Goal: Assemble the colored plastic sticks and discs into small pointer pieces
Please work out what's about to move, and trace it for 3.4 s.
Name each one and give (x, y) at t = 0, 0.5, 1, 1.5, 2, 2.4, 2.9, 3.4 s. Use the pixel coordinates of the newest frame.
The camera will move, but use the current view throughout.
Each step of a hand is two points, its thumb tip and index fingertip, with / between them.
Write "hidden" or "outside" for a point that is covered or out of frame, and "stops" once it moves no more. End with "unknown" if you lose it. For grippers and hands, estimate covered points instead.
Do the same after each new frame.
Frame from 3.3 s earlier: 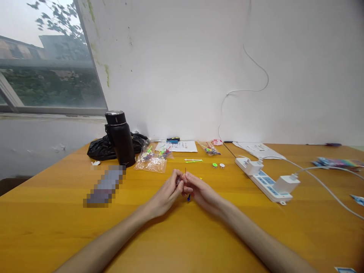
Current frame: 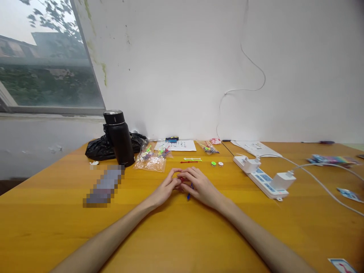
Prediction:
red plastic disc: (180, 177) (195, 168) (194, 170) (212, 159) (208, 163) stops
black stick-and-disc pointer: (196, 181) (196, 181) (196, 181) (196, 181) (196, 181) (193, 178) (196, 169) (186, 177)
left hand: (181, 179)/(183, 172) (177, 172)/(181, 172) (178, 173)/(183, 174) (180, 174)/(183, 175) (182, 177)/(184, 177) (181, 181)/(184, 178) (182, 180)/(182, 174) (187, 181)/(187, 174)
right hand: (182, 185)/(176, 178) (191, 171)/(190, 168) (191, 173)/(190, 169) (210, 160)/(211, 160) (208, 165)/(208, 165) (192, 176)/(193, 179) (197, 162)/(197, 166) (189, 172)/(190, 175)

